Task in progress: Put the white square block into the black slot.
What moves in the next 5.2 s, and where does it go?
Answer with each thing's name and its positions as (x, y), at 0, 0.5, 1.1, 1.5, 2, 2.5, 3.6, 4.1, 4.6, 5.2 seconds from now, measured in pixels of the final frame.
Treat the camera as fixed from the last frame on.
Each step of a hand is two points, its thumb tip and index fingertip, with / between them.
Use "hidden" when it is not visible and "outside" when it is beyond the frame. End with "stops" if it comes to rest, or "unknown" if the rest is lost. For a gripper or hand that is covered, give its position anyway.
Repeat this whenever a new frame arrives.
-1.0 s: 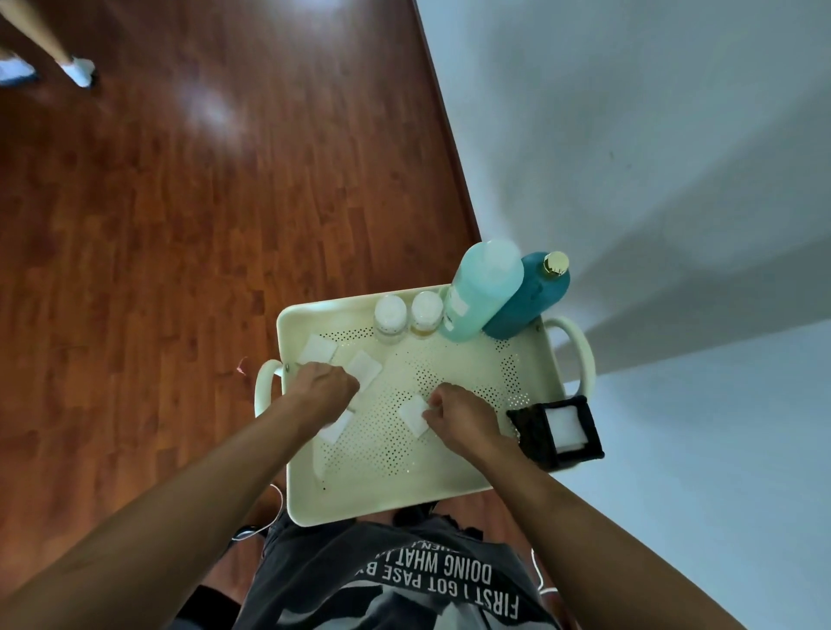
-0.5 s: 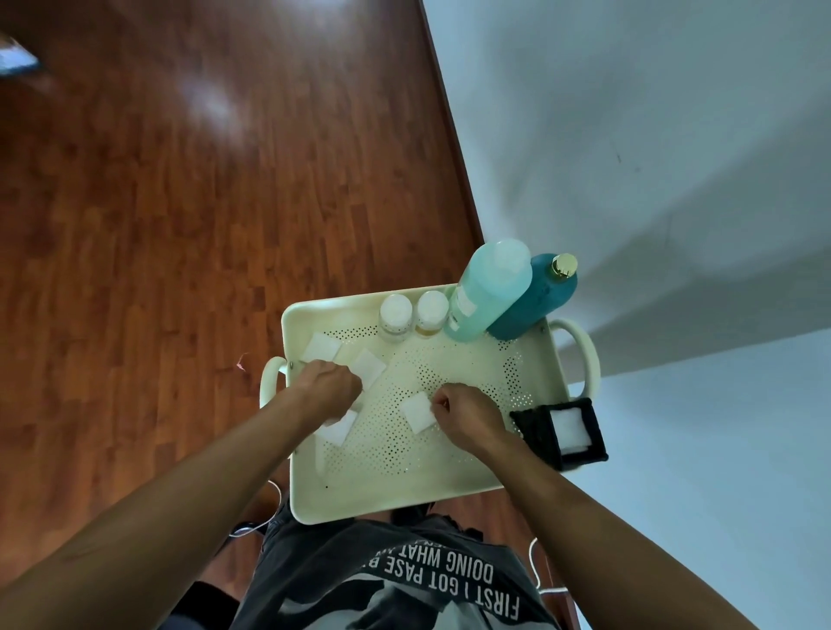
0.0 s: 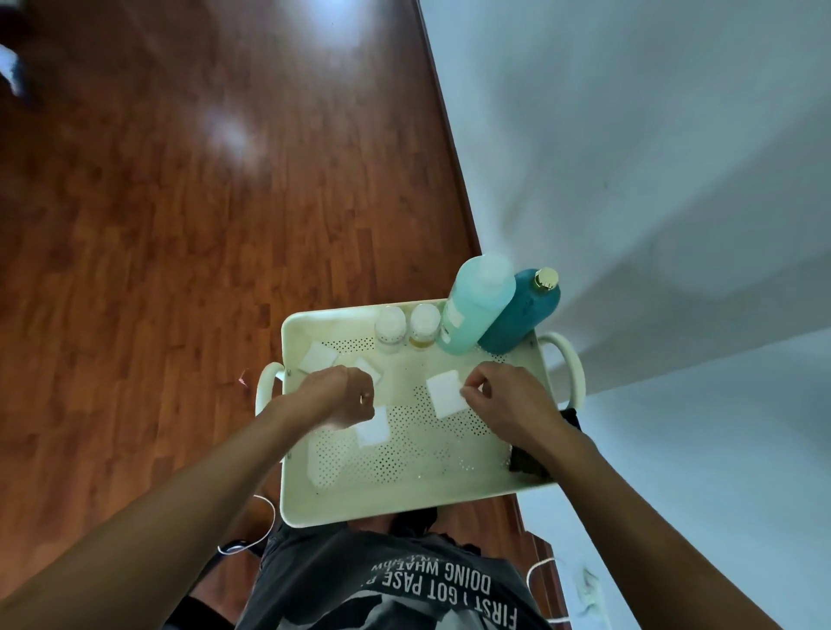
white square pad: (447, 394) (551, 409) (559, 442) (557, 446) (555, 444) (555, 444) hidden hidden hidden hidden
white square pad: (373, 426) (433, 418) (478, 422) (476, 424) (476, 418) (503, 418) (558, 443) (549, 435) (545, 441) (556, 441)
left hand: (371, 402)/(368, 403) (415, 405)/(410, 413) (460, 420)/(457, 426) (458, 421)/(454, 425) (456, 413)/(452, 419) (484, 413)/(479, 420) (554, 450)/(553, 454) (522, 445)/(524, 450) (446, 413)/(443, 422) (332, 344)/(339, 337)
right hand: (464, 385)/(466, 387) (572, 409)/(578, 421) (573, 440)/(580, 449) (571, 444)/(577, 452) (576, 442)/(584, 441) (568, 440)/(563, 450) (581, 443)/(584, 443) (555, 453)/(550, 456) (552, 432)/(548, 432) (409, 403)/(408, 399)

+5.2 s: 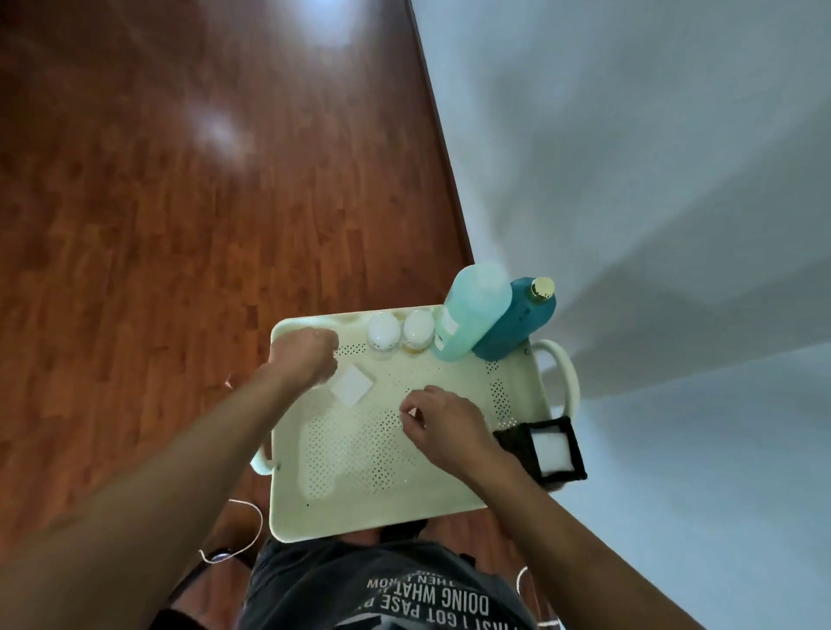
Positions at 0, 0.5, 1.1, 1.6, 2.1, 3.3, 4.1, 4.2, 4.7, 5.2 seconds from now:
white square pad: (351, 384) (353, 384) (352, 388) (431, 373) (566, 406) (549, 447) hidden hidden hidden hidden
white square pad: hidden hidden (310, 382) (372, 362) (483, 404) (518, 434) (568, 460) stops
left hand: (324, 352)/(332, 344) (308, 352)/(318, 352) (302, 352)/(311, 360) (355, 346)/(352, 358) (460, 390)/(455, 402) (491, 424)/(488, 431) (537, 453)/(534, 467) (537, 454)/(534, 466) (553, 457)/(544, 433) (553, 454)/(546, 445)
right hand: (404, 413)/(403, 408) (361, 389)/(377, 376) (370, 376)/(375, 381) (451, 368)/(454, 374) (593, 413)/(601, 428) (552, 462)/(545, 462) (580, 471)/(580, 460) (576, 471)/(580, 457) (574, 457)/(582, 450) (576, 458)/(592, 456)

